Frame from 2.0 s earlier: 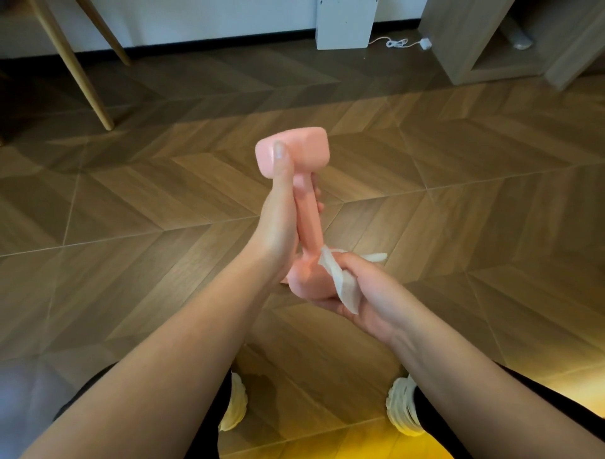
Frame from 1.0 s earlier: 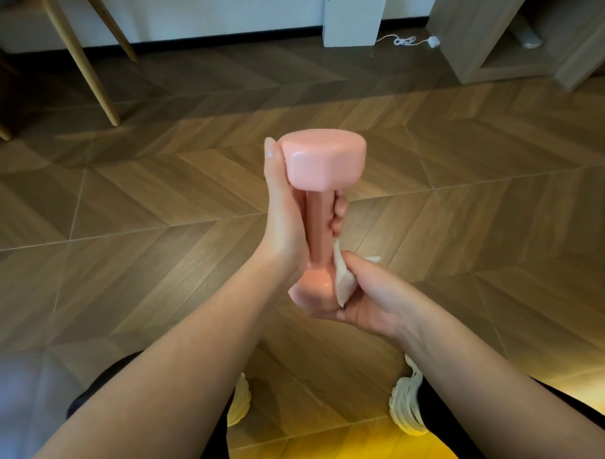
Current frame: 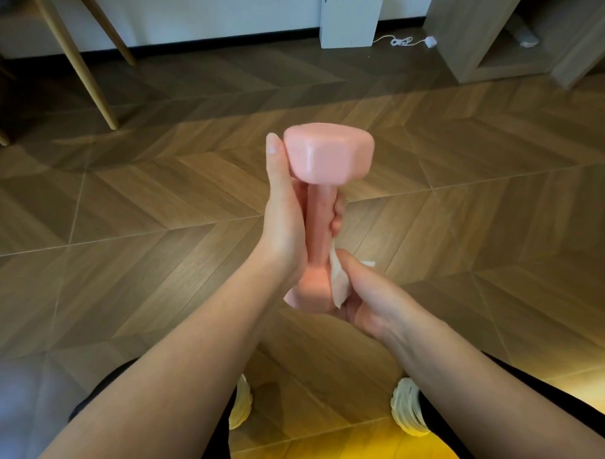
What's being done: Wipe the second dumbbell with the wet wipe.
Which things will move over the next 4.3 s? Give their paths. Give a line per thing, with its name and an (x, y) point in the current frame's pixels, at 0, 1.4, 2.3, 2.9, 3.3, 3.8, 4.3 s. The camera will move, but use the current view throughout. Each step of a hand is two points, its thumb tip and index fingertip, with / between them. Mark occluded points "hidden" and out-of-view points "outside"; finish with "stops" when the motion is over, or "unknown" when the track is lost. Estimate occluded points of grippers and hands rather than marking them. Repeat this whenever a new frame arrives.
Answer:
pink dumbbell: (320, 221) (323, 231) (330, 221) (324, 227) (331, 222) (324, 219) (322, 206)
white wet wipe: (339, 275) (342, 282) (348, 274) (347, 276) (350, 260) (345, 256) (358, 247)
left hand: (280, 136)/(350, 190) (283, 145)/(357, 202) (325, 156)/(345, 200) (281, 145)/(365, 184) (331, 159)/(346, 202) (313, 148)/(340, 199) (307, 143)/(334, 180)
right hand: (317, 251)/(310, 262) (323, 256)/(308, 269) (326, 250)/(319, 260) (329, 262)/(315, 260) (339, 244)/(322, 250) (335, 248)/(322, 253) (344, 245)/(330, 238)

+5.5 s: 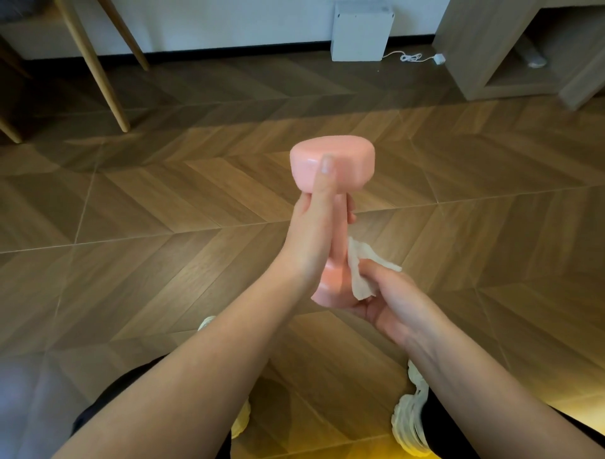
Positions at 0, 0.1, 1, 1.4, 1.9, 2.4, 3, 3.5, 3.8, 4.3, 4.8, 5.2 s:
pink dumbbell: (338, 224) (332, 225) (344, 230) (343, 228) (333, 227) (341, 232) (344, 228) (337, 221) (346, 237) (338, 238) (336, 240) (332, 220)
left hand: (331, 159)/(354, 210) (309, 149)/(357, 204) (357, 170)/(359, 220) (344, 165)/(360, 199) (323, 158)/(356, 201) (346, 174)/(361, 207) (353, 173)/(360, 209) (326, 159)/(352, 207) (334, 163)/(375, 216) (301, 153)/(378, 195) (319, 162)/(378, 205) (319, 156)/(348, 205)
right hand: (347, 266)/(341, 257) (341, 262)/(331, 260) (348, 269)/(340, 259) (342, 274)/(338, 262) (342, 271)/(330, 262) (344, 272)/(340, 267) (345, 265)/(340, 263) (344, 262)/(333, 255) (340, 258)/(326, 254) (337, 265)/(331, 262) (327, 262)/(316, 271) (346, 261)/(333, 252)

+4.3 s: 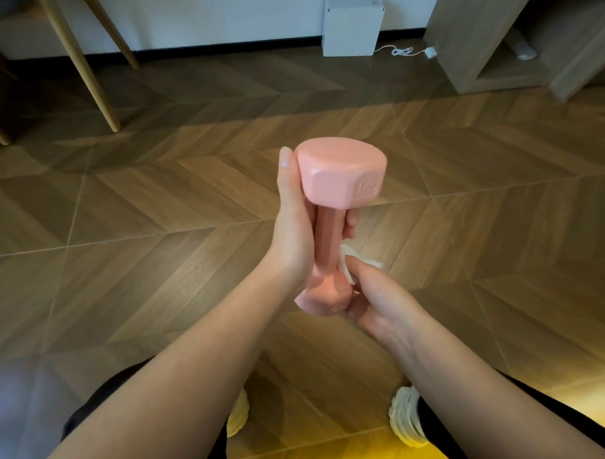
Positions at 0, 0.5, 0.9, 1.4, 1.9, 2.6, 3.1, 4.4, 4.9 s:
pink dumbbell: (329, 233) (326, 234) (322, 214) (324, 218) (319, 225) (323, 230) (303, 226) (295, 222) (312, 250)
white wet wipe: (351, 259) (346, 265) (350, 255) (351, 260) (350, 260) (360, 252) (338, 269) (342, 263) (339, 271)
left hand: (287, 148)/(367, 188) (305, 155)/(367, 198) (306, 149)/(337, 199) (291, 144)/(348, 199) (263, 143)/(348, 179) (298, 149)/(353, 203) (261, 138)/(325, 200) (230, 139)/(304, 193) (327, 167)/(336, 222)
right hand: (330, 260)/(323, 257) (320, 257)/(309, 266) (338, 256)/(325, 246) (332, 265)/(318, 252) (330, 267)/(311, 258) (344, 252)/(339, 250) (347, 297)/(305, 255) (312, 317)/(326, 272) (344, 281)/(330, 286)

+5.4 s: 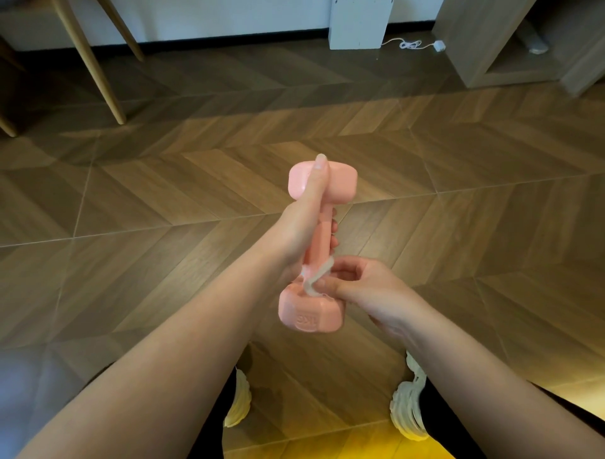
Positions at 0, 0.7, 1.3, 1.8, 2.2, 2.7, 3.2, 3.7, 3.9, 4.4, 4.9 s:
pink dumbbell: (320, 244) (395, 171) (402, 205) (411, 204) (419, 192) (409, 183) (405, 180) (408, 199) (417, 198) (430, 194) (408, 198)
white wet wipe: (319, 276) (364, 202) (416, 186) (430, 183) (387, 196) (378, 191) (371, 192) (424, 188) (436, 187) (453, 185) (437, 180)
left hand: (328, 157)/(344, 212) (335, 196)/(361, 231) (351, 220)/(356, 231) (365, 212)/(364, 230) (374, 210)/(349, 202) (350, 190)/(356, 215) (341, 185)/(353, 210) (376, 219)/(351, 187) (388, 234)/(355, 180) (401, 243)/(377, 175) (337, 192)/(381, 250)
right hand: (307, 284)/(311, 270) (351, 210)/(350, 206) (437, 176)/(420, 165) (455, 176)/(437, 173) (386, 201)/(378, 191) (367, 203)/(365, 187) (377, 199)/(361, 192) (436, 184)/(419, 177) (450, 172)/(430, 175) (470, 165)/(441, 168) (448, 168)/(432, 154)

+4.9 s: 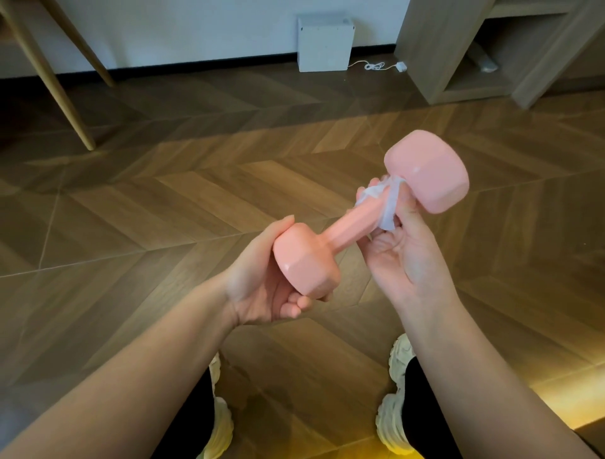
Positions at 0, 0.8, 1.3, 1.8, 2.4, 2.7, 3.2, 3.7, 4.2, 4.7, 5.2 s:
pink dumbbell: (362, 218) (364, 216) (380, 214) (374, 211) (372, 211) (372, 213) (371, 212) (366, 214) (373, 194) (375, 214) (373, 208)
white wet wipe: (387, 200) (340, 217) (352, 215) (348, 212) (394, 201) (396, 200) (395, 199) (387, 202) (371, 192) (354, 210) (396, 201)
left hand: (296, 215)/(340, 269) (320, 239)/(303, 215) (320, 222)/(323, 217) (320, 231)/(318, 215) (330, 266)/(313, 205) (310, 224)/(314, 227) (304, 204)/(337, 258) (317, 220)/(334, 244) (296, 201)/(337, 236) (336, 264)/(319, 197) (328, 253)/(318, 203)
right hand: (393, 189)/(382, 175) (331, 226)/(327, 214) (344, 220)/(343, 207) (342, 219)/(338, 209) (407, 185)/(391, 182) (408, 183)/(387, 178) (404, 185)/(390, 173) (396, 189)/(385, 175) (363, 197)/(358, 180) (353, 214)/(342, 205) (410, 182)/(390, 183)

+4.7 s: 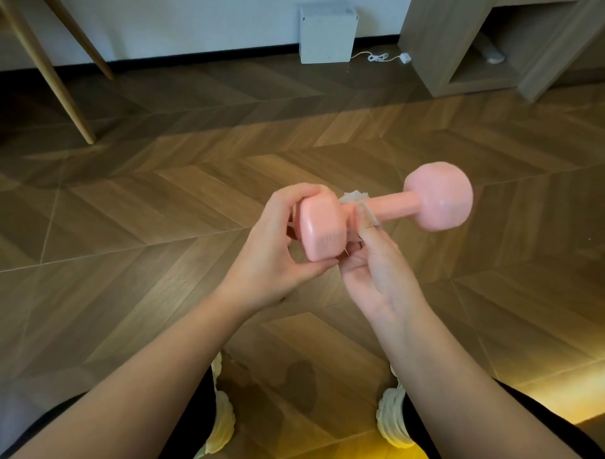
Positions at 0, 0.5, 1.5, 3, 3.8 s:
pink dumbbell: (380, 208) (377, 202) (364, 186) (373, 204) (357, 202)
white wet wipe: (358, 204) (401, 195) (330, 200) (397, 191) (342, 207)
left hand: (339, 259)/(323, 190) (331, 248)/(321, 197) (289, 196)/(335, 240) (293, 214)/(331, 245) (314, 236)/(331, 251)
right hand: (357, 208)/(346, 199) (416, 175)/(395, 177) (321, 210)/(321, 195) (411, 175)/(392, 165) (335, 212)/(329, 204)

